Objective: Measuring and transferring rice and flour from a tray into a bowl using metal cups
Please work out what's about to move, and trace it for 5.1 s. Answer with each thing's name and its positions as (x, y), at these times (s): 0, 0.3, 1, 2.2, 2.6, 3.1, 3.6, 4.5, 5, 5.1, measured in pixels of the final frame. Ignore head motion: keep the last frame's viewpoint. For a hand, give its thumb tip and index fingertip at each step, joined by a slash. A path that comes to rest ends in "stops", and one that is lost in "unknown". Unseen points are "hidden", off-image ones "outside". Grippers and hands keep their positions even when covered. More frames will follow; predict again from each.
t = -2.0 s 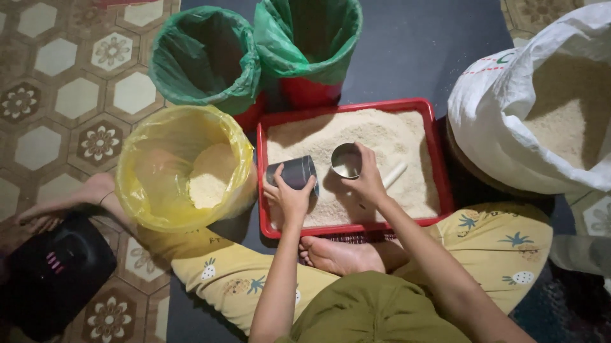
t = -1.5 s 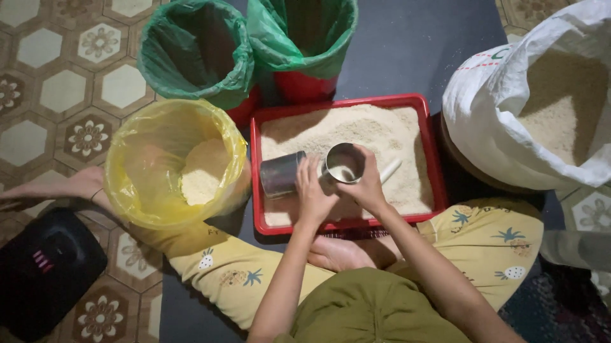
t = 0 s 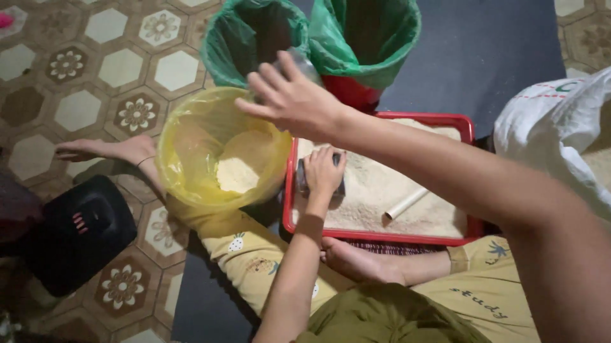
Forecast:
large dark metal cup: (320, 176) (322, 176) (328, 170) (340, 152) (340, 153) (374, 130) (389, 126) (323, 167) stops
small steel measuring cup: (296, 71) (244, 70) (410, 129) (410, 146) (394, 164) stops
white leveling tube: (408, 203) (408, 203) (408, 203) (408, 203) (408, 203) (412, 192) (427, 164) (397, 153) (397, 191) (395, 192)
left hand: (343, 154)/(334, 152) (345, 155)/(331, 154) (353, 165)/(326, 150) (349, 152)/(309, 140) (355, 156)/(312, 134) (391, 161)/(375, 107) (400, 159)/(398, 107) (345, 176)/(315, 153) stops
right hand: (284, 106)/(240, 96) (253, 89)/(203, 104) (400, 132)/(413, 135) (396, 159)/(400, 161) (381, 179)/(387, 179) (411, 176)/(441, 167) (418, 160)/(437, 144) (373, 156)/(370, 142) (379, 194)/(381, 176) (373, 184)/(390, 151)

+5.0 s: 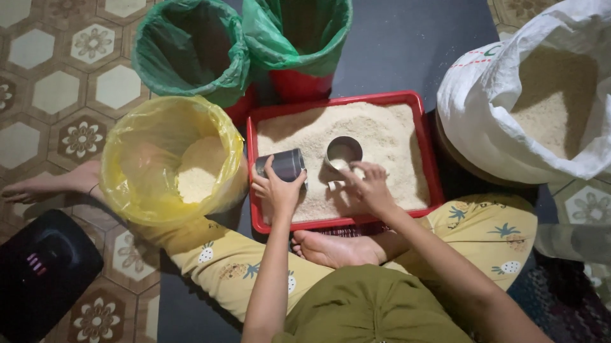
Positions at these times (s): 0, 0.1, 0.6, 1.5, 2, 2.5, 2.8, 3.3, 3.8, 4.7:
large dark metal cup: (282, 169) (281, 168) (280, 169) (285, 174) (282, 168) (310, 152) (312, 152) (292, 163) (304, 144) (312, 117)
small steel measuring cup: (344, 155) (343, 156) (340, 133) (174, 99) (286, 116) (363, 148) (358, 139) (344, 157) stops
left hand: (306, 174)/(273, 157) (305, 174)/(274, 157) (306, 176)/(274, 158) (311, 176)/(275, 163) (311, 177)/(277, 159) (338, 156)/(303, 137) (315, 150)/(283, 145) (298, 162)/(259, 156) (320, 149)/(279, 127) (337, 138)/(304, 97)
right hand: (341, 186)/(339, 168) (334, 177)/(343, 143) (337, 137)/(360, 117) (169, 131)/(149, 133) (295, 144)/(299, 116) (370, 142)/(370, 154) (369, 140)/(368, 150) (340, 173)/(348, 169) (337, 169)/(345, 163) (360, 186)/(357, 174)

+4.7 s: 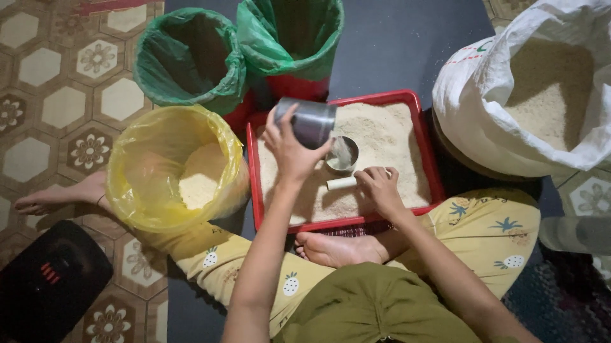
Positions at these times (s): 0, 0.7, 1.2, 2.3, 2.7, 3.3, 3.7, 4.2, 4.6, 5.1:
large dark metal cup: (305, 122) (280, 170) (280, 172) (279, 168) (278, 171) (279, 169) (281, 170) (279, 163) (318, 152) (298, 153)
small steel measuring cup: (341, 154) (341, 154) (340, 157) (180, 83) (115, 90) (328, 113) (368, 120) (387, 134) (359, 146) (355, 130)
white leveling tube: (357, 180) (334, 140) (354, 181) stops
left hand: (332, 141)/(297, 102) (305, 171)/(275, 155) (301, 151)/(290, 151) (294, 143)/(287, 151) (293, 142)/(285, 152) (298, 146)/(279, 144) (308, 166)/(269, 153) (307, 164)/(267, 145) (341, 152)/(305, 133) (284, 150)/(266, 152)
right hand: (359, 188)/(355, 176) (339, 142)/(336, 135) (333, 180)/(349, 135) (197, 128)/(142, 115) (143, 117)/(110, 138) (331, 135)/(345, 124) (367, 125)/(379, 129) (391, 135)/(399, 145) (370, 143)/(371, 151) (362, 138)/(364, 144)

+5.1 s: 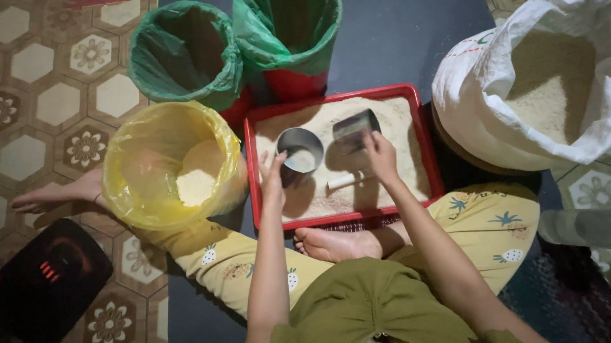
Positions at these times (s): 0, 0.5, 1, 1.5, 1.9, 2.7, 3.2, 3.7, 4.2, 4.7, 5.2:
large dark metal cup: (299, 152) (282, 159) (300, 123) (329, 109) (291, 112) (281, 170) (280, 171) (282, 169) (279, 173) (281, 173) (275, 172)
small steel measuring cup: (356, 130) (340, 150) (342, 150) (342, 150) (342, 150) (342, 150) (344, 140) (318, 117) (223, 118) (137, 87) (274, 105)
left hand: (285, 149)/(267, 151) (292, 160)/(248, 145) (327, 146)/(289, 100) (344, 144)/(364, 110) (319, 138)/(289, 93) (305, 170)/(276, 156) (305, 172)/(276, 156) (307, 176)/(279, 158) (309, 174)/(276, 159) (306, 177)/(277, 161) (269, 168)/(241, 157)
right hand: (363, 137)/(365, 143) (341, 165)/(339, 166) (352, 185)/(352, 177) (355, 185)/(348, 174) (352, 183)/(346, 173) (353, 183)/(346, 161) (336, 153)/(362, 120) (322, 131)/(342, 85) (247, 148)/(192, 120) (135, 108)/(85, 112) (292, 134)/(297, 99)

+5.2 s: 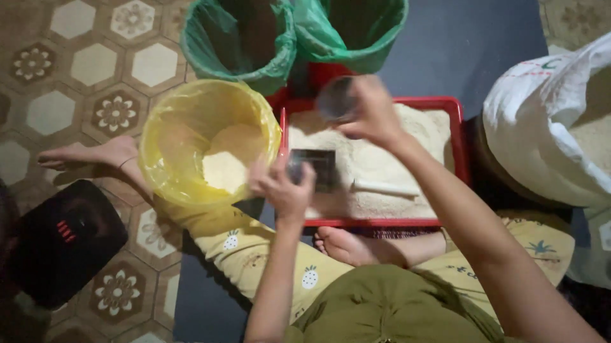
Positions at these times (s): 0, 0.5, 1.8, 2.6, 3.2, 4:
large dark metal cup: (312, 170) (312, 170) (315, 153) (375, 104) (309, 166) (315, 164)
small steel measuring cup: (339, 99) (395, 152) (380, 149) (382, 151) (382, 151) (377, 148)
white leveling tube: (386, 188) (386, 188) (386, 188) (403, 184) (385, 129) (421, 160)
left hand: (309, 162)/(285, 147) (272, 159)/(267, 150) (330, 156)/(281, 144) (389, 141)/(392, 92) (331, 171)/(295, 150) (437, 250)/(440, 221)
right hand: (337, 131)/(350, 97) (389, 157)/(404, 161) (372, 166)/(382, 164) (402, 192)/(394, 179) (374, 138)/(370, 124) (358, 168)/(389, 133)

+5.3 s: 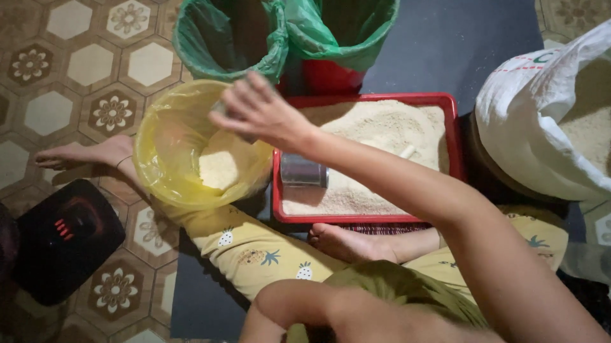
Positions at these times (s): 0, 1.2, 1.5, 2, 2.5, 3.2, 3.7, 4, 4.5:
large dark metal cup: (304, 170) (346, 143) (338, 145) (310, 154) (357, 116) (327, 127) (301, 164) stops
small steel measuring cup: (246, 107) (390, 140) (388, 131) (375, 147) stops
white leveling tube: (403, 155) (403, 155) (403, 155) (403, 155) (404, 169) (419, 140) (396, 120) (404, 152) (410, 168)
left hand: outside/(465, 338) (367, 150)/(331, 126) (329, 141)/(304, 143) (319, 158)/(278, 148) (367, 152)/(361, 99) (348, 149)/(319, 111) (324, 174)/(297, 151) (325, 173)/(298, 150) (371, 168)/(373, 163)
right hand: (261, 112)/(216, 109) (396, 137)/(397, 150) (401, 134)/(394, 140) (364, 165)/(376, 161) (388, 154)/(411, 147) (394, 146)/(412, 133) (366, 138)/(363, 131) (368, 164)/(361, 154) (387, 168)/(399, 148)

